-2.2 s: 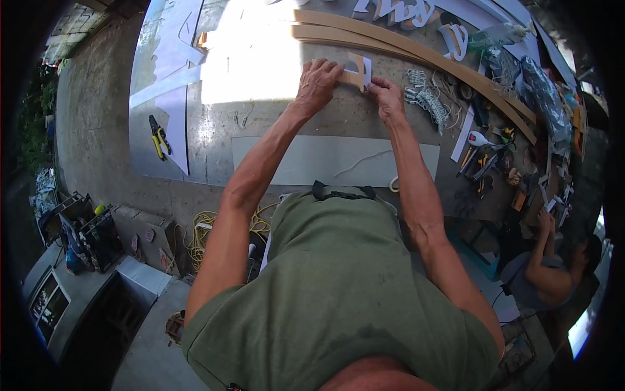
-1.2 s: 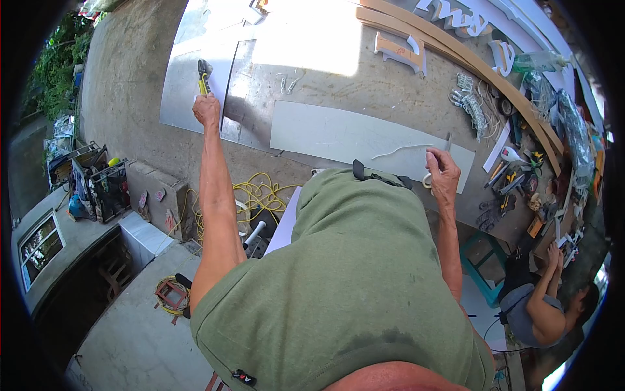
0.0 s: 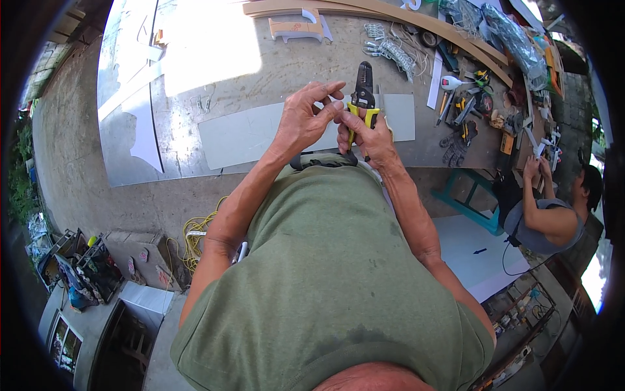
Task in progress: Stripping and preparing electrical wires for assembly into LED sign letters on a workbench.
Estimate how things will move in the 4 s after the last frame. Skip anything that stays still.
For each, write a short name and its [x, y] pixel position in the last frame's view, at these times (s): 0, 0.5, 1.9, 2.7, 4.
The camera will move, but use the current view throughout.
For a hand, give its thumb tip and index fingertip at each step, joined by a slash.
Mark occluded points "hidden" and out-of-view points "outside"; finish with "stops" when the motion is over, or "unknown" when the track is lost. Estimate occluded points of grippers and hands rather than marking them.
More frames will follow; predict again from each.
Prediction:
yellow-handled wire stripper: [362, 103] [319, 105] [415, 102] [427, 131] [519, 187]
short white wire: [329, 122] [329, 122] [329, 122] [329, 122] [377, 114]
left hand: [340, 104]/[344, 85] [342, 97]/[341, 97] [343, 23]/[344, 18] [342, 84]/[346, 74] [377, 121]/[378, 113]
right hand: [344, 112]/[338, 120] [335, 121]/[332, 128] [386, 125]/[379, 110] [409, 143]/[393, 132] [391, 116]/[396, 107]

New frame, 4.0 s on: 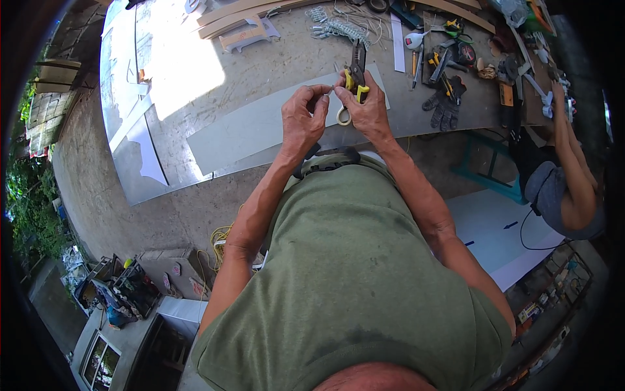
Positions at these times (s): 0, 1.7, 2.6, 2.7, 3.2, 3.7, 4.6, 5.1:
yellow-handled wire stripper: [356, 76] [312, 75] [297, 64] [297, 64] [314, 72] [307, 59] [314, 56] [305, 74]
short white wire: [329, 90] [290, 90] [279, 99] [279, 100] [290, 103] [288, 85] [274, 90] [269, 114]
left hand: [325, 96]/[326, 88] [292, 94]/[290, 89] [288, 90]/[281, 88] [288, 91]/[282, 88] [295, 94]/[290, 91] [289, 86]/[283, 84] [264, 78]/[269, 73] [273, 91]/[277, 91]
right hand: [337, 87]/[343, 77] [296, 89]/[300, 75] [286, 86]/[292, 65] [286, 88]/[292, 68] [295, 92]/[301, 77] [293, 82]/[301, 64] [293, 81]/[300, 62] [292, 87]/[304, 81]

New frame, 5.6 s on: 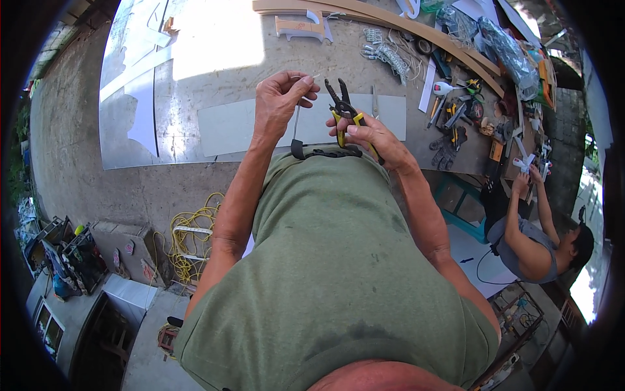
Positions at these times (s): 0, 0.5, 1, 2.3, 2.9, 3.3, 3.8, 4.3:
yellow-handled wire stripper: [348, 114] [348, 98] [345, 99] [342, 100] [341, 100] [341, 101] [342, 101] [329, 106]
short white wire: [299, 108] [306, 78] [311, 79] [316, 77] [314, 76] [313, 76] [295, 110] [294, 114]
left hand: [308, 79]/[310, 78] [318, 69]/[318, 66] [323, 74]/[320, 69] [323, 78]/[319, 75] unknown
right hand: [353, 121]/[336, 122] [355, 104]/[346, 128] [351, 105]/[340, 124] [334, 113]/[354, 123] [331, 114]/[350, 120] [329, 114]/[346, 117] [334, 114]/[347, 113] [337, 111]/[331, 135]

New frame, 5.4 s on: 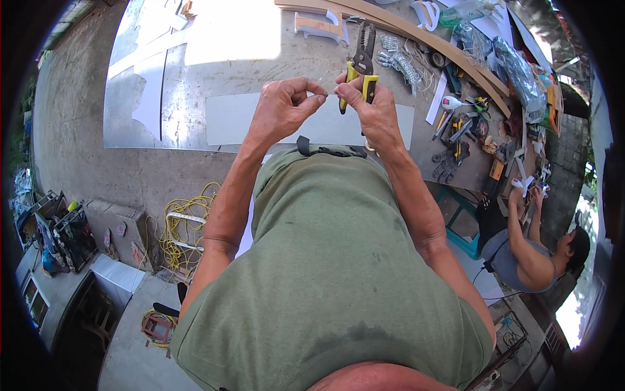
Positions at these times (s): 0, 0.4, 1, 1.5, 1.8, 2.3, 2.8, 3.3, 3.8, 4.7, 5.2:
yellow-handled wire stripper: [361, 70] [359, 88] [352, 95] [355, 89] [353, 99] [347, 111] [346, 113] [344, 113] [344, 113] [367, 93] [320, 101]
short white wire: [327, 95] [329, 104] [334, 113] [337, 111] [330, 106] [326, 83] [325, 86] [324, 88] [322, 88] [291, 115] [291, 103]
left hand: [322, 101]/[320, 100] [326, 107]/[324, 105] [336, 120]/[331, 112] [335, 118]/[332, 109] [328, 109]/[327, 108] [324, 83]/[323, 84] [324, 86]/[322, 88] [322, 88]/[321, 89] [320, 88]/[318, 90] [290, 73]/[303, 77] [280, 63]/[293, 61]
right hand: [337, 90]/[342, 94] [341, 109]/[344, 100] [337, 114]/[342, 103] [340, 106]/[343, 99] [349, 112]/[343, 114] [345, 126]/[343, 131] [341, 126]/[346, 131] [338, 126]/[349, 131] [336, 125]/[347, 125] [367, 96]/[355, 107] [315, 113]/[304, 112]

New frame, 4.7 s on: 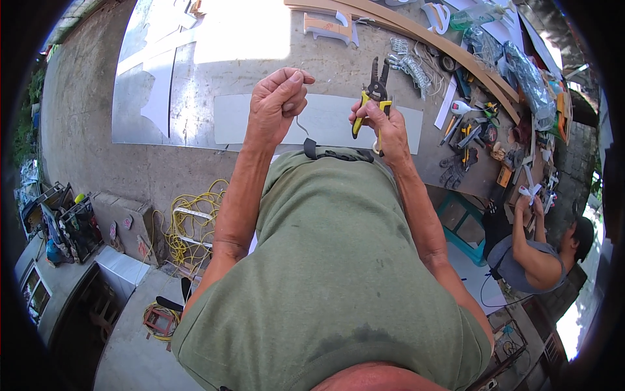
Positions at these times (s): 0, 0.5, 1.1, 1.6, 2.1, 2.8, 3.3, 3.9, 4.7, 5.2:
yellow-handled wire stripper: [375, 98] [328, 104] [351, 85] [368, 77] [366, 79] [354, 89] [357, 90] [361, 87] [354, 82] [371, 79]
short white wire: [298, 117] [298, 105] [327, 97] [342, 96] [342, 101] [336, 98] [339, 107] [343, 102] [341, 94] [339, 92]
left hand: [298, 76]/[311, 80] [288, 65]/[301, 63] [304, 96]/[301, 70] [337, 104]/[336, 100] [340, 106]/[337, 99] [341, 107]/[336, 103] [340, 111]/[336, 107] [341, 106]/[339, 101] [339, 97]/[333, 93] [322, 84]/[318, 83]
right hand: [376, 101]/[363, 111] [323, 115]/[312, 114] [341, 105]/[342, 108] [348, 96]/[347, 94] [348, 97]/[352, 85] [343, 102]/[347, 95] [341, 111]/[343, 102] [348, 105]/[349, 103] [345, 97]/[345, 85] [361, 99]/[361, 86]

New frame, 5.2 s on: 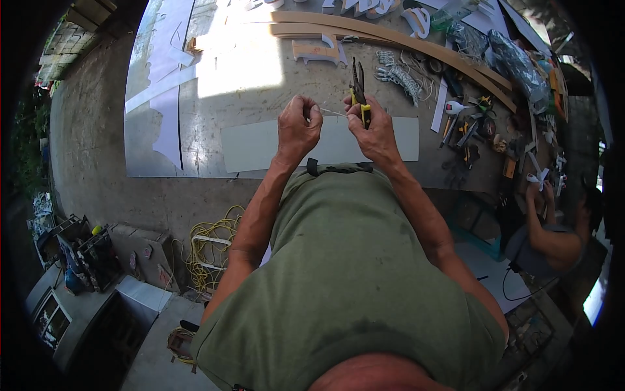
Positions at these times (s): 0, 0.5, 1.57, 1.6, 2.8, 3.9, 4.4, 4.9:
yellow-handled wire stripper: [358, 96] [374, 100] [377, 98] [379, 97] [377, 115] [352, 125] stops
short white wire: [332, 112] [338, 112] [348, 121] [347, 119] [314, 112] [331, 103] stops
left hand: [316, 107]/[311, 107] [317, 105]/[313, 107] [349, 127]/[346, 113] [347, 124]/[345, 112] [324, 105]/[324, 106] [332, 104]/[330, 101] stops
right hand: [352, 117]/[350, 104] [361, 119]/[360, 119] [364, 115]/[363, 117] [365, 115]/[364, 116] [376, 120]/[367, 127] [345, 136]/[359, 147] [342, 138]/[361, 144] [341, 138]/[359, 142]

